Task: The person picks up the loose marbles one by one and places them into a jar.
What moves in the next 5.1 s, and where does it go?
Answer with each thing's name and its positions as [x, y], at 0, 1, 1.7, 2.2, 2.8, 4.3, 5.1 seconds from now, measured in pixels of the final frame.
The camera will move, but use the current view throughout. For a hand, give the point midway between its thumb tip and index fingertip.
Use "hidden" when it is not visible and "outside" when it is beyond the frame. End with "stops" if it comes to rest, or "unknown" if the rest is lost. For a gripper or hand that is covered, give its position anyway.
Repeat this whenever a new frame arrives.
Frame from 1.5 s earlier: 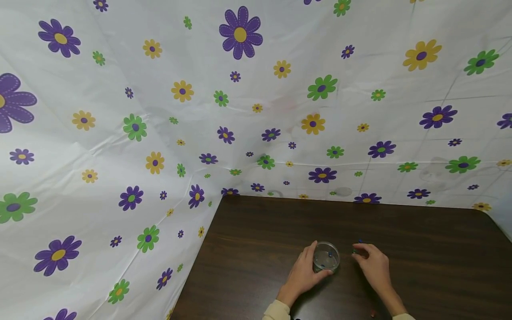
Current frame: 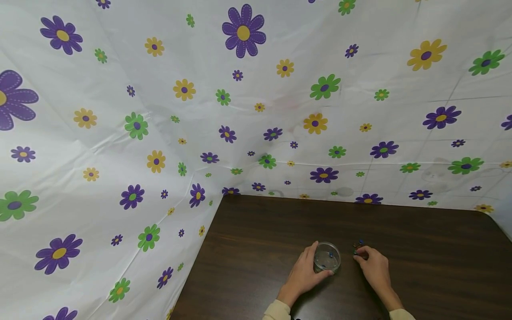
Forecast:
dark blue marble: [357, 254] [356, 252] [346, 244] [336, 247] [329, 251] [325, 254] [325, 254]
right hand: [360, 258] [363, 256] [351, 246] [340, 249] [336, 253] [331, 257] [332, 256]

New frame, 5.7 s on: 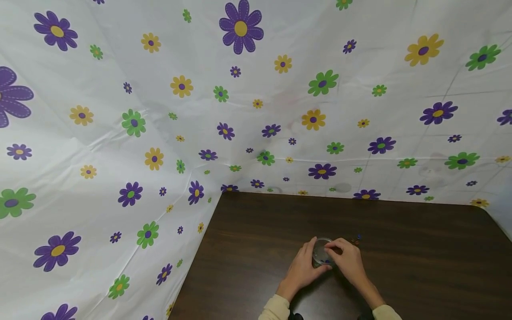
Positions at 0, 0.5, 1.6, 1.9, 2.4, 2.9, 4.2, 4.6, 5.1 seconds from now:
right hand: [330, 251] [338, 245] [364, 246] [366, 249] [366, 250] [360, 247] [355, 250] [355, 248] [354, 242]

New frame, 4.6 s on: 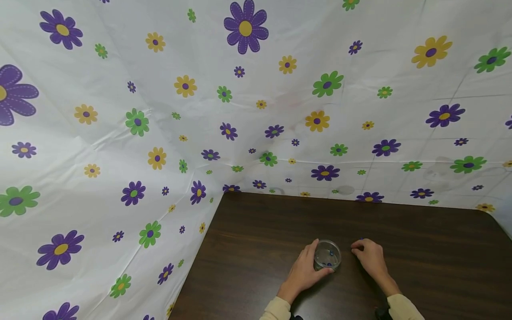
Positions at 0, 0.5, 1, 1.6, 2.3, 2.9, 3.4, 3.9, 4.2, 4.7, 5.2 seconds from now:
green glass marble: [352, 248] [351, 242] [343, 238] [332, 244] [328, 247] [327, 250] [326, 249] [324, 263] stops
right hand: [357, 251] [357, 244] [348, 240] [336, 246] [334, 249] [332, 252] [332, 254] [332, 253] [332, 252] [333, 251] [340, 245]

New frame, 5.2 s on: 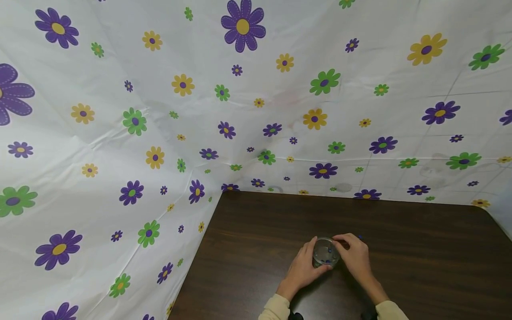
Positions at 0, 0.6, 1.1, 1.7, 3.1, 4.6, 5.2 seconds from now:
green swirled marble: hidden hidden hidden hidden [355, 243] [341, 233] [329, 239]
right hand: [338, 242] [358, 235] [362, 235] [361, 237] [360, 244] [346, 234] [333, 240]

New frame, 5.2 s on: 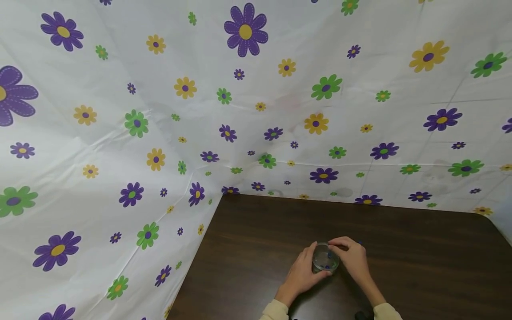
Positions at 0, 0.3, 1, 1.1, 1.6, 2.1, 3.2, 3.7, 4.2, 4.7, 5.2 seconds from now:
green swirled marble: [329, 244] [328, 245] [326, 246] [326, 246] [330, 255] [334, 265] stops
right hand: [333, 245] [332, 246] [331, 246] [331, 246] [333, 244] [343, 241] [360, 242] [364, 243] stops

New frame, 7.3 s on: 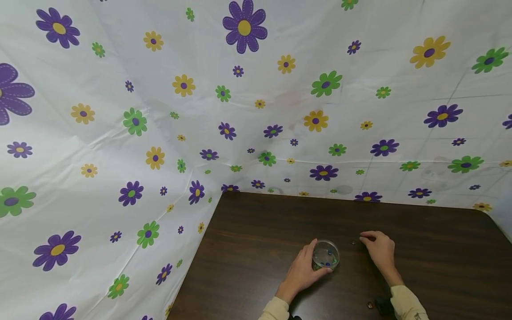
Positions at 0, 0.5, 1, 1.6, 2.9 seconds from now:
bright blue marble: [360, 236] [351, 235] [334, 241] [330, 242] [322, 247]
right hand: [367, 238] [357, 237] [339, 243] [335, 245] [327, 250]

